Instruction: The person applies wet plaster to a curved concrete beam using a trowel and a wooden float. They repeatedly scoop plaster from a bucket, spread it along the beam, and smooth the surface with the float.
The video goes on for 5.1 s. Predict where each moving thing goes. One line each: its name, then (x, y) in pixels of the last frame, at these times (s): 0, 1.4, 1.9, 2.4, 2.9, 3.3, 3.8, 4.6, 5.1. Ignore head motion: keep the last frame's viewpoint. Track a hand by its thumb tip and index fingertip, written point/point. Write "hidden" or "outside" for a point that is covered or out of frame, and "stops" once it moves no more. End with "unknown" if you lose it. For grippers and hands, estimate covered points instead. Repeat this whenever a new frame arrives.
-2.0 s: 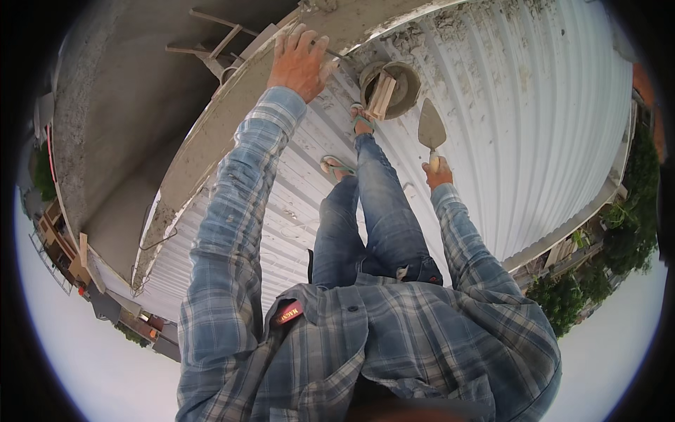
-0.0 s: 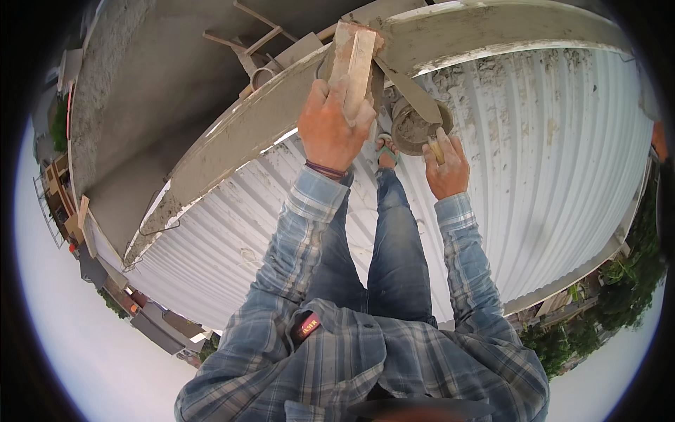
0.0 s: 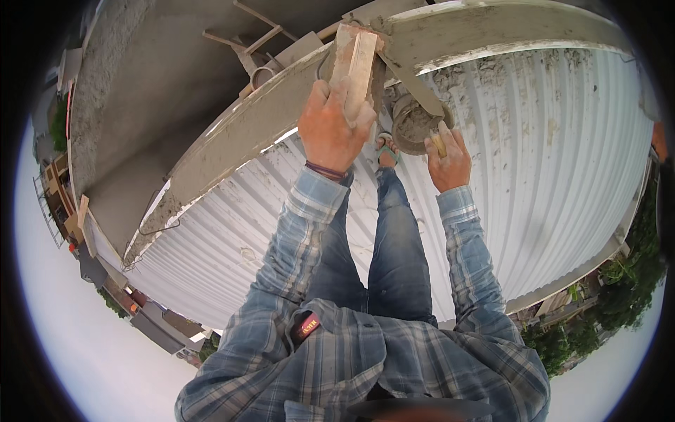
pointed steel trowel with wooden handle: (424, 101) (434, 57) (426, 59) (404, 99) (452, 140) (438, 137) (429, 137) (424, 74) (425, 86)
rectangular wooden float: (354, 70) (385, 91) (371, 86) (352, 85) (319, 190) (323, 228) (325, 222) (333, 208) (336, 208)
left hand: (363, 107)/(348, 82) (346, 115)/(365, 108) (346, 114)/(359, 102) (344, 119)/(356, 104) (305, 226)/(320, 213) (315, 250)/(327, 242) (318, 243)/(328, 236) (323, 232)/(332, 224) (325, 232)/(333, 224)
right hand: (431, 140)/(441, 122) (427, 96)/(442, 83) (424, 102)/(438, 88) (390, 136)/(405, 120) (435, 161)/(443, 160) (433, 151)/(441, 151) (419, 165)/(424, 158) (430, 114)/(434, 106) (438, 113)/(442, 109)

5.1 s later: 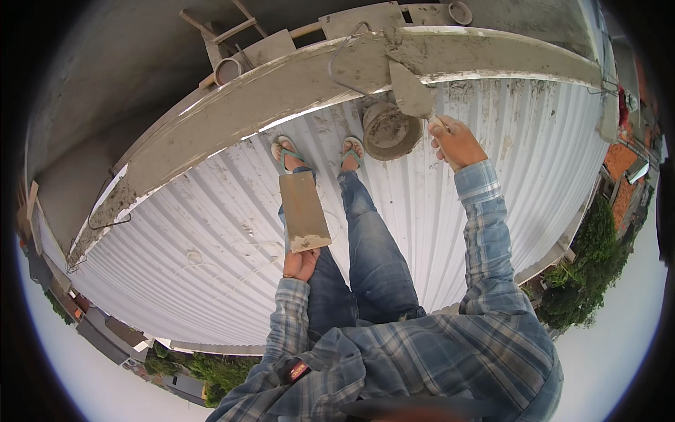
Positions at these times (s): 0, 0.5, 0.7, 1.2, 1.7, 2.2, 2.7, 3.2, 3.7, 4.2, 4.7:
pointed steel trowel with wooden handle: (416, 99) (413, 90) (425, 69) (390, 73) (402, 163) (400, 154) (398, 145) stops
rectangular wooden float: (304, 212) (304, 212) (304, 210) (302, 212) (302, 209) (384, 163) (455, 72) (455, 72) (454, 85) (446, 178) (448, 185)
left hand: (295, 236)/(304, 228) (295, 236)/(303, 228) (295, 235)/(303, 227) (293, 236)/(302, 228) (293, 236)/(302, 227) (363, 195)/(376, 187) (294, 225)/(288, 221) (300, 226)/(292, 221) (338, 169)/(334, 161) (413, 67)/(411, 61) (412, 69)/(410, 60)
right hand: (432, 125)/(431, 121) (432, 117)/(424, 123) (439, 102)/(434, 106) (398, 91)/(381, 90) (410, 180)/(400, 183) (399, 168)/(380, 158) (455, 77)/(468, 65) (453, 78)/(467, 68) (451, 91)/(467, 82) (443, 182)/(457, 176) (445, 189)/(459, 183)

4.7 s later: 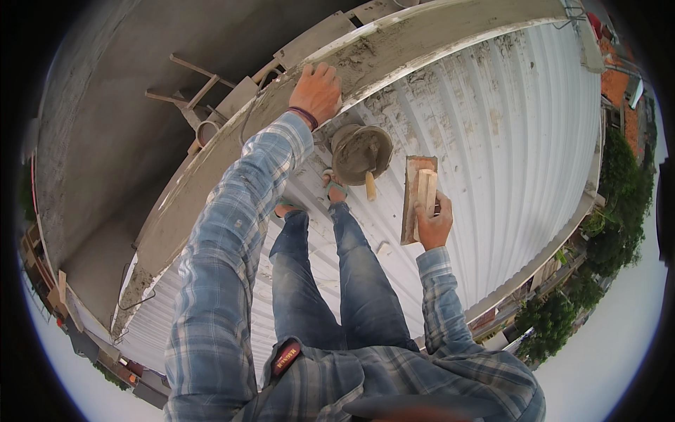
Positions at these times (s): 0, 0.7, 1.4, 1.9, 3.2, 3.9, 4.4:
rectangular wooden float: (421, 198) (416, 203) (330, 95) (352, 67) (324, 94) (335, 84) (370, 47)
left hand: (337, 94)/(332, 86) (329, 79)/(324, 69) (216, 163)/(194, 154) (265, 330)/(258, 326) (256, 332)/(252, 330) (248, 332)/(244, 331) (254, 327)/(251, 327)
right hand: (418, 204)/(432, 193) (415, 209)/(428, 197) (332, 108)/(347, 84) (359, 78)/(365, 58) (327, 99)/(337, 77) (338, 95)/(351, 78) (370, 58)/(385, 45)

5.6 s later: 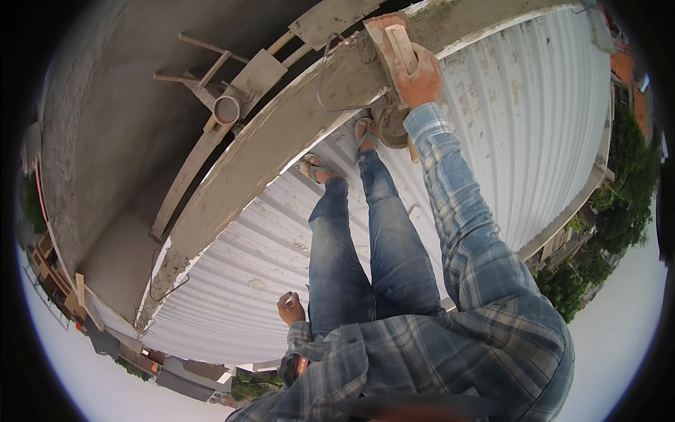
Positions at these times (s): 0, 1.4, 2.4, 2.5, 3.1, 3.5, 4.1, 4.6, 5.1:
rectangular wooden float: (397, 55) (492, 3) (379, 53) (391, 48) (466, 12) (374, 54) (412, 32) (506, 9) (381, 56)
left hand: (294, 294)/(290, 294) (303, 294)/(298, 294) (293, 283)/(287, 283) (293, 283)/(287, 284) (298, 288)/(292, 287) (291, 288)/(286, 288) (277, 294)/(273, 293) (289, 291)/(284, 291) (282, 283)/(277, 283)
right hand: (395, 62)/(407, 46) outside (402, 63)/(406, 47) (403, 61)/(408, 46) (471, 13)/(475, 4) (386, 61)/(394, 45) (420, 46)/(431, 36) (501, 2)/outside (403, 57)/(409, 44)

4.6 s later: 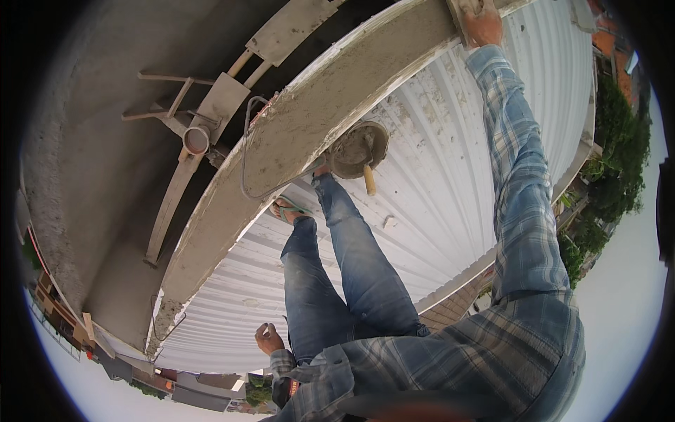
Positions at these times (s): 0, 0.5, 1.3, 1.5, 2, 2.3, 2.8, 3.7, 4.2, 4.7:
rectangular wooden float: (465, 13) (306, 118) (467, 4) (488, 11) (303, 135) (342, 78) (419, 18) (302, 121) (454, 205) (397, 145)
bent metal rod clamp: (245, 190) (245, 190) (245, 190) (245, 190) (245, 190) (245, 190) (245, 190) (245, 190) (277, 168) (292, 130)
left hand: (270, 324)/(266, 324) (263, 319)/(259, 318) (256, 326)/(251, 325) (255, 322)/(251, 322) (265, 315)/(260, 314) (255, 315)/(252, 315) (254, 315)/(251, 315) (230, 236)/(234, 226) (311, 182)/(289, 163) (320, 139)/(316, 145)
right hand: (459, 5)/(467, 0) (330, 114)/(336, 95) (463, 18)/(473, 9) (485, 8)/(493, 3) (322, 130)/(330, 109) (346, 95)/(355, 78) (431, 36)/(439, 22) (323, 125)/(329, 105) (463, 207)/(455, 190) (394, 143)/(400, 123)

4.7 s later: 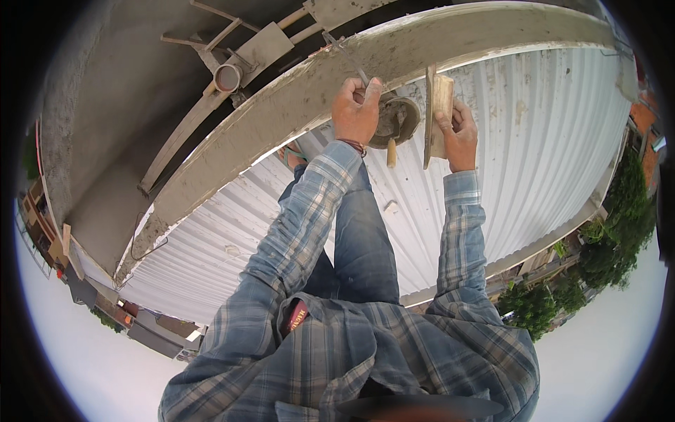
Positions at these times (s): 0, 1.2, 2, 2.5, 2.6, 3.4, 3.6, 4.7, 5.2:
rectangular wooden float: (437, 116) (326, 92) (449, 30) (329, 97) (348, 82) (409, 49) (332, 89) (421, 76) (458, 31)
bent metal rod clamp: (354, 66) (292, 111) (292, 111) (292, 111) (292, 111) (292, 111) (292, 111) (280, 114) (285, 113)
left hand: (375, 84)/(367, 91) (263, 137)/(279, 132) (256, 166)/(269, 162) (252, 154)/(271, 147) (251, 158)/(270, 150) (244, 164)/(262, 156) (247, 157)/(266, 150) (262, 117)/(277, 109) (231, 158)/(248, 149)
right hand: (436, 112)/(444, 100) (338, 87)/(351, 72) (441, 41)/(457, 34) (340, 87)/(353, 71) (357, 76)/(371, 62) (410, 50)/(424, 40) (345, 82)/(356, 67) (430, 71)/(436, 63) (463, 28)/(472, 20)

